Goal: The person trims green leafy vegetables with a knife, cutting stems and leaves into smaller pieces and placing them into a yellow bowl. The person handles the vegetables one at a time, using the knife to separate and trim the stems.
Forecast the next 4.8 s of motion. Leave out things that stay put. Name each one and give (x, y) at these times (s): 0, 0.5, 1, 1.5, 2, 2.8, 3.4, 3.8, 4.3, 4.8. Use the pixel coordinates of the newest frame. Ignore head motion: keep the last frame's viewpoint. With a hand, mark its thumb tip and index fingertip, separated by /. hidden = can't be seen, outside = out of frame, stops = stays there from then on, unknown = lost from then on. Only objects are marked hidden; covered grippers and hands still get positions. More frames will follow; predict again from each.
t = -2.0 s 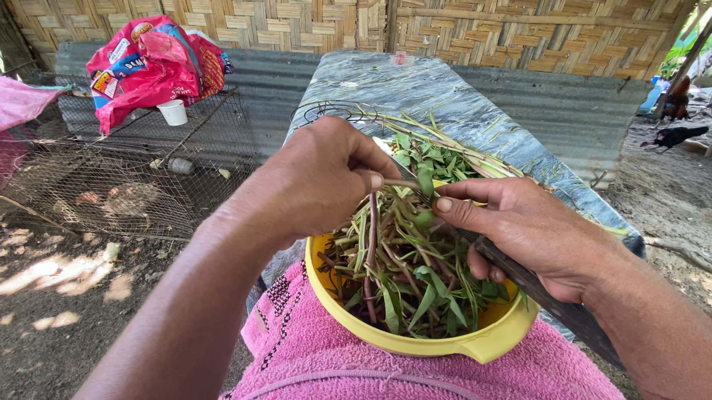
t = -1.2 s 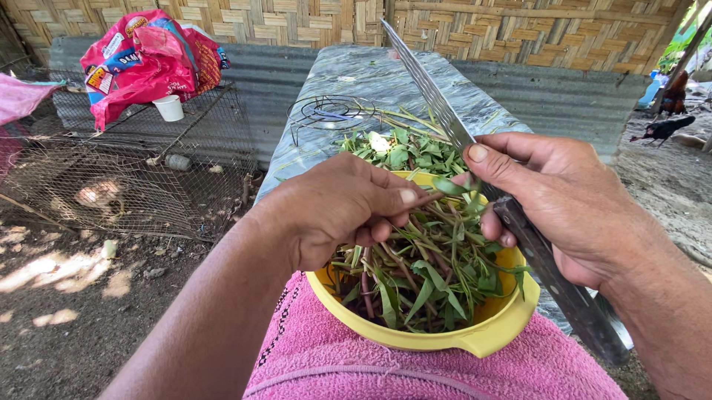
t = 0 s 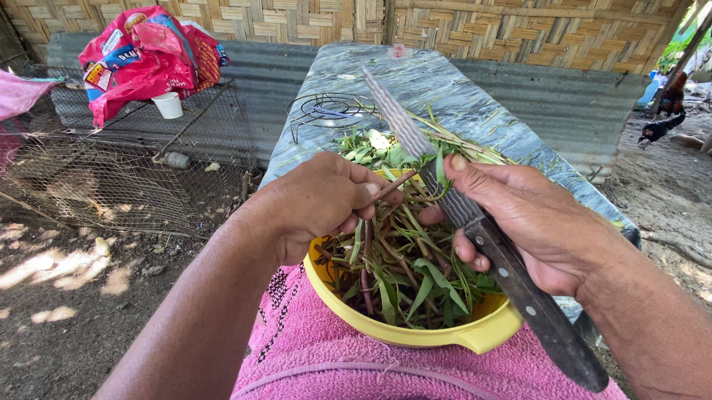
long kitchen knife with dark handle: (456, 203) (468, 172) (464, 189) (461, 180) (432, 199) (432, 200) (432, 195) (432, 184) (432, 186) (428, 192)
reddish leafy vegetable stem: (394, 186) (401, 178) (388, 162) (407, 170) (397, 168) (400, 168) (405, 168) (405, 163) (406, 169) (404, 180)
left hand: (377, 190)/(392, 200) (391, 169)/(407, 181) (374, 153)/(401, 165) (397, 167)/(413, 175) (379, 165)/(394, 163) (384, 155)/(396, 163) (385, 161)/(401, 158) (382, 157)/(390, 158) (385, 164)/(402, 160) (378, 166)/(398, 161)
right hand: (457, 164)/(446, 194) (452, 174)/(447, 187) (449, 177)/(434, 183) (448, 174)/(433, 166) (430, 208)/(418, 172) (430, 205)/(421, 165) (427, 197)/(418, 166) (431, 189)/(421, 157) (430, 190)/(416, 155) (424, 197)/(416, 162)

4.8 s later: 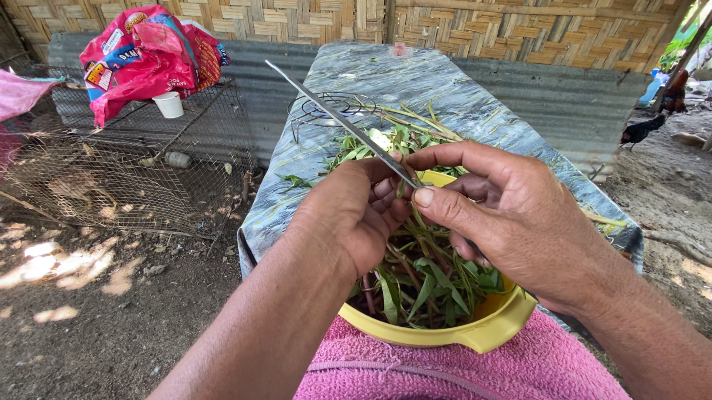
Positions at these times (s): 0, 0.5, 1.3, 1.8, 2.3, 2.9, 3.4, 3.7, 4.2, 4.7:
long kitchen knife with dark handle: (426, 194) (421, 195) (420, 188) (416, 178) (423, 181) (452, 199) (452, 194) (471, 192) (495, 189) (493, 191)
left hand: (377, 168)/(396, 163) (376, 171)/(395, 169) (382, 164)/(401, 161) (395, 163)/(407, 157) (424, 148)/(423, 164) (388, 182)/(371, 170) (388, 189)/(376, 176) (374, 186)/(361, 170) (397, 210)/(403, 193) (404, 235)/(415, 226)
right hand: (422, 200)/(414, 165) (418, 204)/(408, 168) (415, 193)/(409, 166) (418, 188)/(411, 167) (428, 194)/(416, 170) (446, 170)/(434, 187) (442, 157)/(424, 174) (465, 162)/(446, 181) (487, 161)/(474, 176) (482, 162)/(470, 184)

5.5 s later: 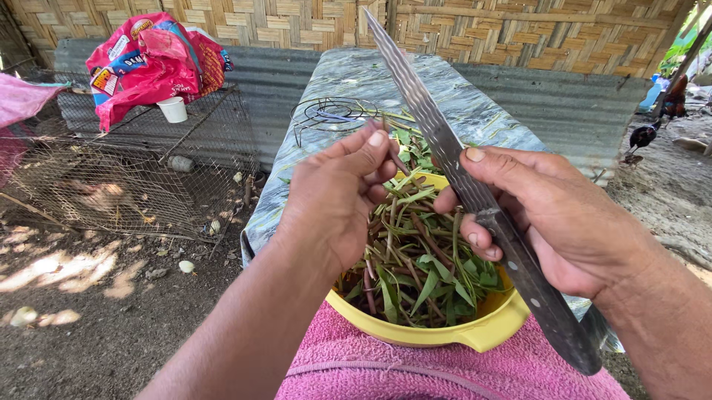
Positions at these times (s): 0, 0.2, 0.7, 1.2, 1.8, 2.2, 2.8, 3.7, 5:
long kitchen knife with dark handle: (472, 189) (441, 184) (431, 180) (429, 180) (432, 176) (428, 180) (429, 177) (430, 182) (476, 171)
reddish-green vegetable stem: (392, 153) (386, 150) (394, 148) (392, 147) (398, 146) (402, 150) (402, 148) (412, 161) (395, 188)
left hand: (381, 136)/(386, 130) (374, 144)/(384, 142) (377, 139)/(384, 145) (379, 135)/(386, 142) (382, 138)/(390, 141) (385, 150)/(392, 148) (382, 145)/(390, 148) (388, 152)/(399, 155) (381, 187)/(376, 180)
right hand: (475, 158)/(447, 173) (454, 179)/(426, 163) (446, 184)/(416, 151) (442, 186)/(415, 150) (446, 178)/(421, 155) (436, 187)/(414, 153) (443, 181)/(419, 151) (436, 186)/(420, 153) (458, 181)/(469, 145)

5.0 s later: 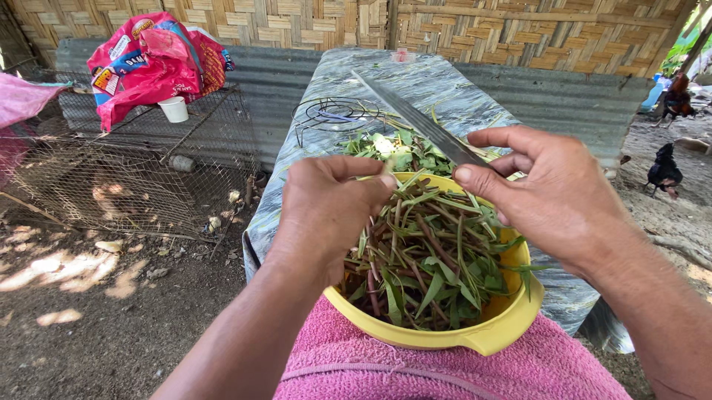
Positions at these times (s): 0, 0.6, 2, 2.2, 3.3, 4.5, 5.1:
long kitchen knife with dark handle: (481, 169) (479, 180) (441, 179) (444, 172) (442, 171) (448, 172) (437, 179)
brownish-green vegetable stem: hidden hidden (392, 133) (399, 137) (400, 138) (410, 145) (413, 155)
left hand: (385, 185)/(379, 178) (348, 179)/(349, 174) (391, 142)/(399, 147) (396, 135)/(401, 144) (404, 140)/(408, 150) (395, 141)/(404, 151) (391, 143)/(400, 147)
right hand: (462, 179)/(474, 143) (464, 176)/(459, 159) (456, 187)/(429, 149) (461, 178)/(432, 144) (454, 175)/(436, 148) (459, 172)/(428, 145) (449, 183)/(423, 148)

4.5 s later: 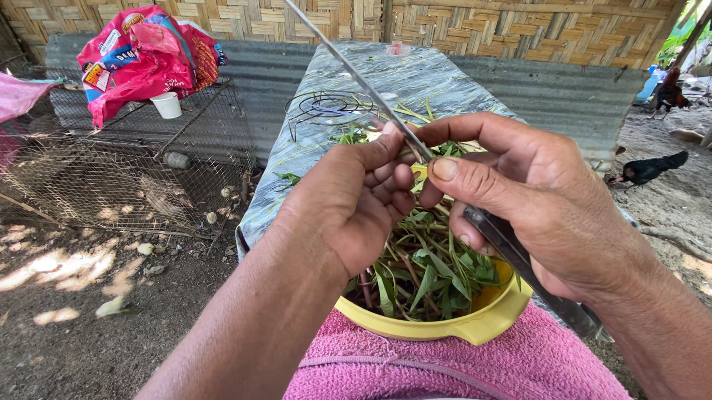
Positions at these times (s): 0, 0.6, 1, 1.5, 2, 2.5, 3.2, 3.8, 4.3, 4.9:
long kitchen knife with dark handle: (438, 167) (427, 175) (429, 171) (423, 175) (423, 176) (421, 183) (417, 188) (413, 184) (440, 185) (448, 192)
brownish-green vegetable stem: (400, 140) (404, 150) (400, 148) (400, 150) (408, 164) (407, 178) (394, 179) (405, 186) (395, 206) hidden
left hand: (386, 137)/(396, 147) (382, 139)/(392, 143) (379, 138)/(387, 144) (372, 143)/(380, 145) (376, 144)/(389, 138) (380, 153)/(392, 148) (374, 162)/(394, 158) (375, 159)/(387, 163) (393, 158)/(395, 167) (364, 168)/(363, 172)
right hand: (449, 166)/(418, 140) (440, 178)/(413, 144) (438, 172)/(416, 144) (428, 187)/(409, 143) (428, 183)/(415, 147) (420, 192)/(400, 148) (414, 201)/(401, 152) (415, 189)/(399, 162) (444, 163)/(419, 153) (450, 166)/(429, 174)

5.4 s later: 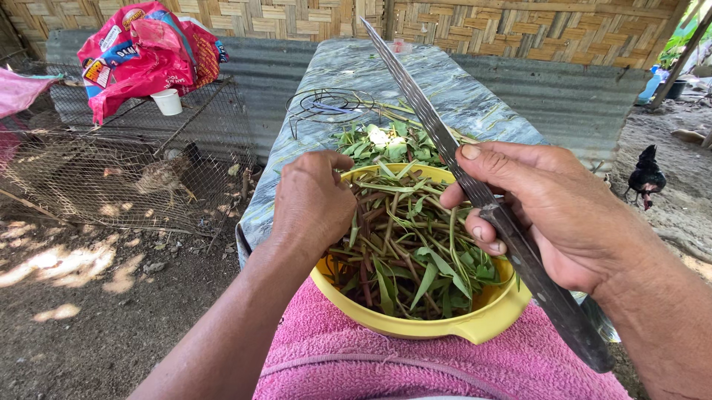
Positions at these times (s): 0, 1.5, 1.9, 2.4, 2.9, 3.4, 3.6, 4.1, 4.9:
long kitchen knife with dark handle: (476, 188) (472, 164) (428, 161) stops
short green vegetable stem: hidden (394, 139) (387, 127) (387, 131) (394, 130) (395, 131) (399, 140) (402, 138) (407, 158)
left hand: (339, 181)/(350, 159) (385, 135)/(395, 142) (381, 129)/(389, 140) (385, 128)/(395, 137) (382, 124)/(392, 135) (378, 131)/(383, 139) (384, 141)/(392, 145) (381, 135)/(387, 143) (388, 140)/(394, 144)
right hand: (470, 157)/(453, 175) (476, 139)/(442, 132) (447, 172)/(415, 136) (440, 176)/(420, 138) (449, 172)/(420, 139) (447, 174)/(419, 134) (441, 177)/(416, 139) (449, 174)/(419, 134) (440, 172)/(414, 137)

